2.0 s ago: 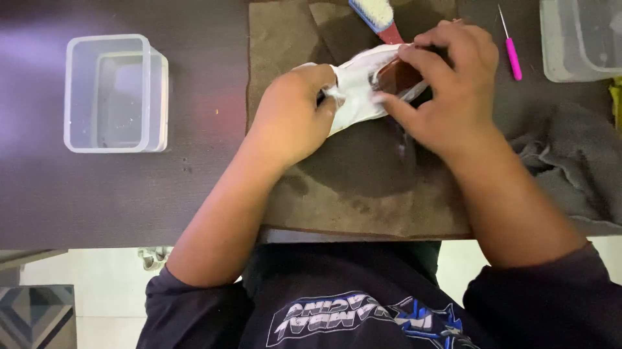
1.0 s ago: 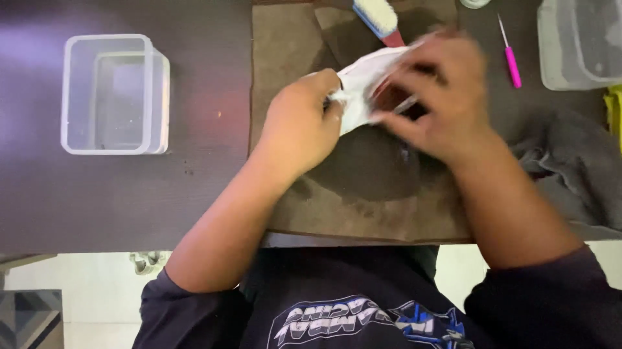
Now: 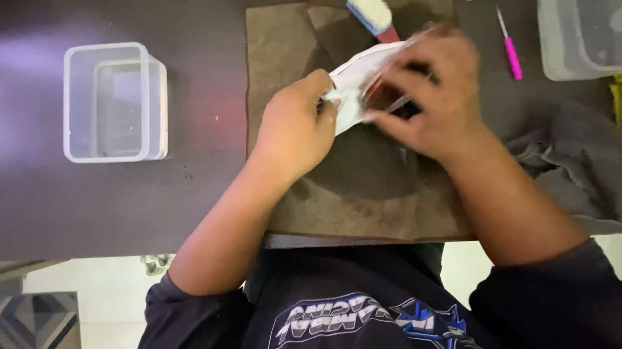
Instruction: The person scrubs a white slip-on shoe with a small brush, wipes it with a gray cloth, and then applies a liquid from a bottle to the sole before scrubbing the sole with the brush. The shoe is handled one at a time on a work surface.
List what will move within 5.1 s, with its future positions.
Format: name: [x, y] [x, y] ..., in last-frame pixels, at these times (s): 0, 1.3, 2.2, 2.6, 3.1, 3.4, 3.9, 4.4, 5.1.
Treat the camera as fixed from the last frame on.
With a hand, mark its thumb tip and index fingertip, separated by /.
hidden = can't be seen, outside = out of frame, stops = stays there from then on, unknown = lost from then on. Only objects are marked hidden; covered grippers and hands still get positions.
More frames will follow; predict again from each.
brown wooden scrub brush: [402, 76] [393, 83] [360, 112] [389, 78] [368, 106] [381, 89] [380, 93] [389, 84] [371, 103]
left hand: [330, 104]/[328, 101] [330, 104]/[322, 105] [322, 99]/[314, 103] [326, 103]/[323, 100] [325, 102]/[319, 103] [327, 104]/[321, 104] [328, 105]/[318, 106] stops
right hand: [361, 119]/[382, 72] [356, 137]/[366, 98] [332, 166]/[339, 128] [352, 126]/[363, 86] [338, 158]/[342, 113] [338, 133]/[350, 110] [351, 145]/[353, 108] [344, 127]/[355, 94] [332, 146]/[343, 115]

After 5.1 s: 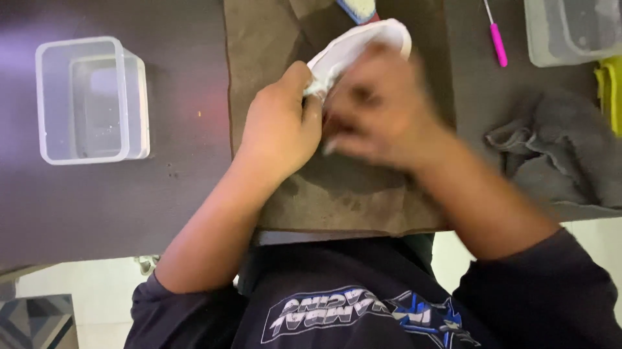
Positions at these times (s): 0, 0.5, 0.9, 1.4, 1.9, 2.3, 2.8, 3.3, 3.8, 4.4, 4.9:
brown wooden scrub brush: [356, 95] [370, 78] [388, 59] [341, 109] [393, 52] [387, 59] [351, 98] [385, 58] [349, 98] [336, 112] [380, 61]
right hand: [317, 140]/[328, 108] [335, 135]/[339, 98] [346, 107]/[363, 59] [314, 164]/[320, 130] [350, 100]/[365, 51] [340, 110]/[356, 62] [328, 155]/[326, 120] [340, 111]/[358, 60] [327, 155]/[329, 111] [312, 170]/[318, 137] [342, 114]/[350, 66]

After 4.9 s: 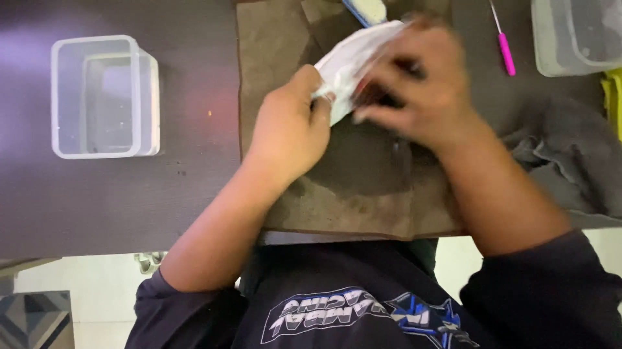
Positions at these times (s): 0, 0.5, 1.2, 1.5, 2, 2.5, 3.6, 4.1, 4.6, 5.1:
white slip-on shoe: [340, 83] [338, 83] [335, 83] [337, 82] [333, 88] [332, 93] stops
brown wooden scrub brush: [393, 66] [350, 113] [341, 119] [350, 112] [372, 82] [341, 121] [361, 92] [352, 105] [362, 94] [362, 96]
left hand: [324, 99]/[319, 98] [322, 97]/[312, 103] [318, 99]/[311, 104] [322, 97]/[312, 102] [317, 99]/[317, 98] [307, 104]/[311, 115] [307, 107]/[318, 112] [305, 105]/[309, 111] [308, 103]/[314, 109] [307, 102]/[308, 109]
right hand: [352, 117]/[362, 70] [323, 171]/[330, 130] [315, 174]/[322, 142] [322, 168]/[333, 128] [336, 133]/[347, 84] [316, 175]/[322, 143] [330, 150]/[335, 106] [315, 157]/[325, 119] [328, 150]/[331, 115] [329, 147]/[336, 111]

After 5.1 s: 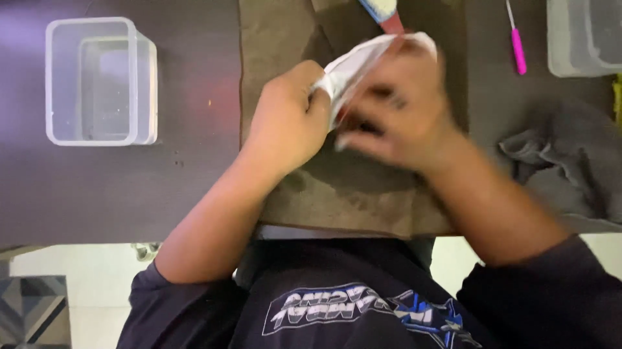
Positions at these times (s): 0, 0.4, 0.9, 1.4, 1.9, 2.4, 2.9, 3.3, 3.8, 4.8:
brown wooden scrub brush: [371, 89] [346, 119] [393, 61] [342, 124] [387, 67] [346, 117] [379, 74] [350, 109] [361, 93] [366, 93]
right hand: [335, 141]/[343, 104] [321, 167]/[333, 148] [345, 108]/[370, 66] [321, 175]/[324, 150] [343, 123]/[363, 72] [323, 172]/[332, 136] [333, 126]/[354, 79] [313, 168]/[330, 123] [330, 152]/[335, 113] [336, 151]/[342, 112]

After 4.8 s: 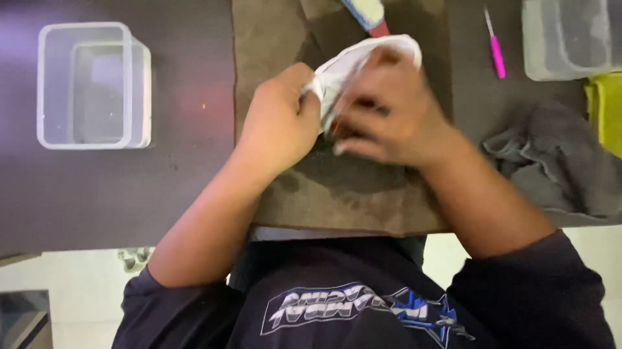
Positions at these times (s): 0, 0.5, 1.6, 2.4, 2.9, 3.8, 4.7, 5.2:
white slip-on shoe: [327, 91] [328, 94] [331, 93] [334, 97] [345, 94] [345, 94] [341, 93] [352, 92]
brown wooden scrub brush: [360, 97] [364, 94] [348, 113] [366, 111] [446, 63] [446, 55] stops
gray cloth: [550, 160] [550, 160] [550, 160] [550, 160] [550, 160] [550, 160] [550, 160] [590, 149]
left hand: [304, 97]/[304, 104] [306, 100]/[304, 106] [310, 101]/[309, 108] [317, 111]/[313, 113] [324, 113]/[324, 114] [327, 115]/[328, 113] [327, 122]/[320, 125] [334, 122]/[318, 139]
right hand: [333, 153]/[337, 115] [324, 135]/[337, 113] [321, 165]/[335, 138] [338, 162]/[347, 118] [476, 28]/[449, 51] [460, 25]/[455, 34] [510, 75]/[526, 53] [521, 160]/[585, 112]

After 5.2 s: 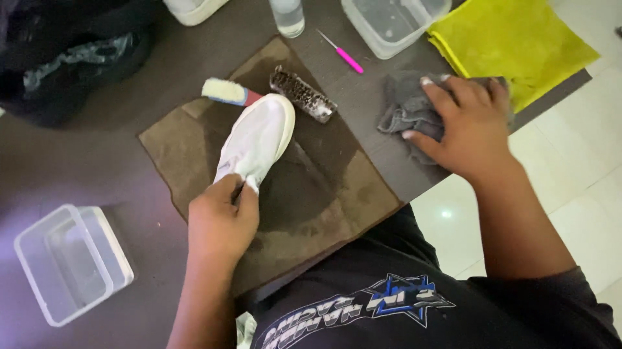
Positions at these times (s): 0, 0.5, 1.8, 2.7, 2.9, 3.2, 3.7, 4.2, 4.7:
white slip-on shoe: [245, 163] [245, 164] [246, 162] [230, 181] [228, 180] [234, 167] [236, 160] [221, 163] [235, 158]
gray cloth: [432, 114] [424, 116] [383, 84] [224, 150] [210, 172] [258, 166] [249, 120] [239, 156] [341, 82]
left hand: [244, 192]/[238, 210] [261, 187]/[238, 201] [275, 181]/[249, 196] [277, 182]/[270, 189] [277, 185]/[270, 196] [277, 185]/[266, 192] [265, 192]/[247, 194] [246, 187]/[254, 160] [245, 191]/[243, 139]
right hand: [408, 138]/[425, 82] [417, 127]/[429, 91] [417, 59]/[425, 33] [249, 162]/[235, 140] [239, 177]/[225, 161] [281, 139]/[273, 124] [285, 118]/[257, 68] [275, 168]/[268, 156] [412, 81]/[427, 69]

